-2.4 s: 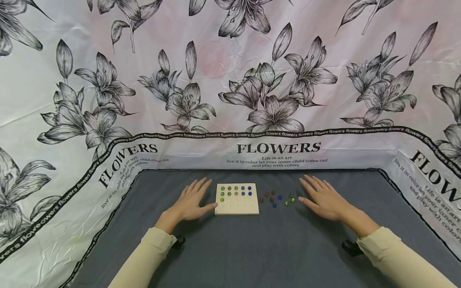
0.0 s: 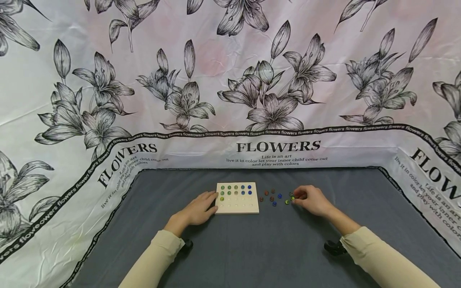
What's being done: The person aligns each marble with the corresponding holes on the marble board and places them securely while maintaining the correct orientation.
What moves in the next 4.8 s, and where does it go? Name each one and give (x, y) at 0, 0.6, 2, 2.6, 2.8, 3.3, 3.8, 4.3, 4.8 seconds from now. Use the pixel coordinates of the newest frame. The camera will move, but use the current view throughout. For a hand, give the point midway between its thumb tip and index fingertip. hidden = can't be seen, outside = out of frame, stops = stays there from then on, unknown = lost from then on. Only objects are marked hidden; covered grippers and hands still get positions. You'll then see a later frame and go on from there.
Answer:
yellow-green glass marble: (293, 199) (292, 200) (286, 197) (272, 195) (268, 194) (257, 192) (249, 192) (242, 194) (235, 197)
right hand: (295, 198) (293, 200) (288, 195) (274, 193) (269, 193) (259, 191) (250, 191) (244, 194) (237, 197)

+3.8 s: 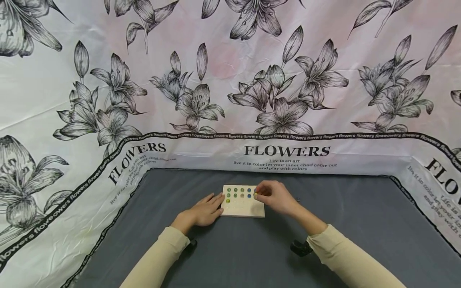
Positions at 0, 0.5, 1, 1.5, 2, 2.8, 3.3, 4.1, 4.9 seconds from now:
yellow-green glass marble: (256, 195) (249, 197) (242, 200) (235, 202) (231, 203) (228, 207) stops
right hand: (257, 195) (251, 197) (244, 199) (238, 200) (234, 203) (231, 206) (231, 206) (235, 209) (267, 209)

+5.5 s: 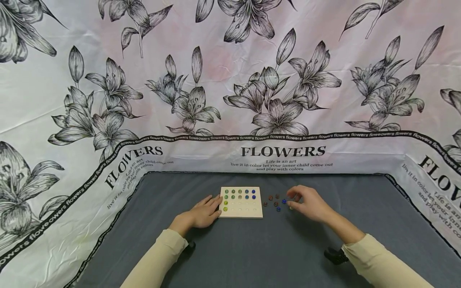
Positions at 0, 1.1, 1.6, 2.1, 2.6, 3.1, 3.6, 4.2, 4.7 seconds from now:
green glass marble: (296, 200) (296, 200) (296, 201) (296, 201) (294, 199) (287, 199) (275, 198) (262, 198) (252, 198)
right hand: (290, 199) (296, 198) (297, 199) (297, 200) (295, 197) (289, 197) (277, 196) (264, 197) (254, 198)

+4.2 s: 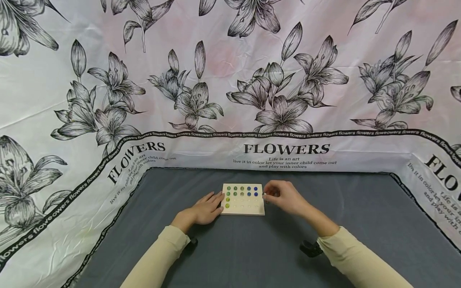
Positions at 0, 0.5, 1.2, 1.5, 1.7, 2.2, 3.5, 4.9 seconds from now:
green glass marble: (265, 196) (255, 196) (241, 199) (238, 199) stops
right hand: (266, 195) (256, 195) (243, 198) (241, 198) (239, 199) (239, 199) (239, 200) (278, 200)

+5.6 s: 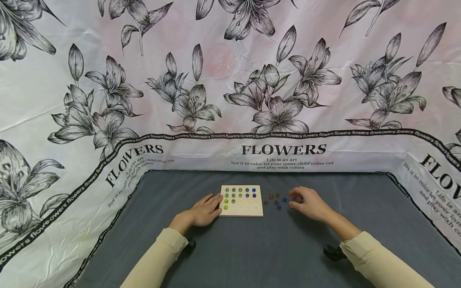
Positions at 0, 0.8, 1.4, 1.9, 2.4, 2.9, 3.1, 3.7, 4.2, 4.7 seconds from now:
yellow-green glass marble: hidden (291, 206) (289, 203) (286, 202) (280, 200) (272, 199) (268, 198) (261, 199) (253, 200) (241, 202)
right hand: (291, 199) (292, 205) (290, 202) (287, 200) (281, 198) (273, 197) (270, 197) (262, 198) (255, 200) (243, 201)

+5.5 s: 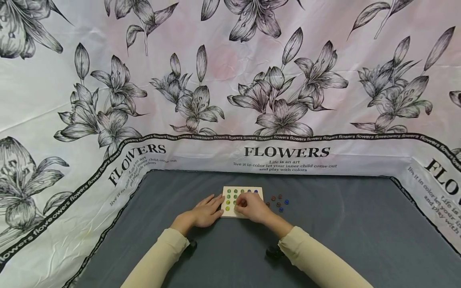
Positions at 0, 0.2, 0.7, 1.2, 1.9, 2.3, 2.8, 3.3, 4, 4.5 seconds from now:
right hand: (239, 206) (239, 206) (238, 206) (238, 208) (250, 208) (261, 205) (280, 195) (287, 194) (288, 200) (288, 200)

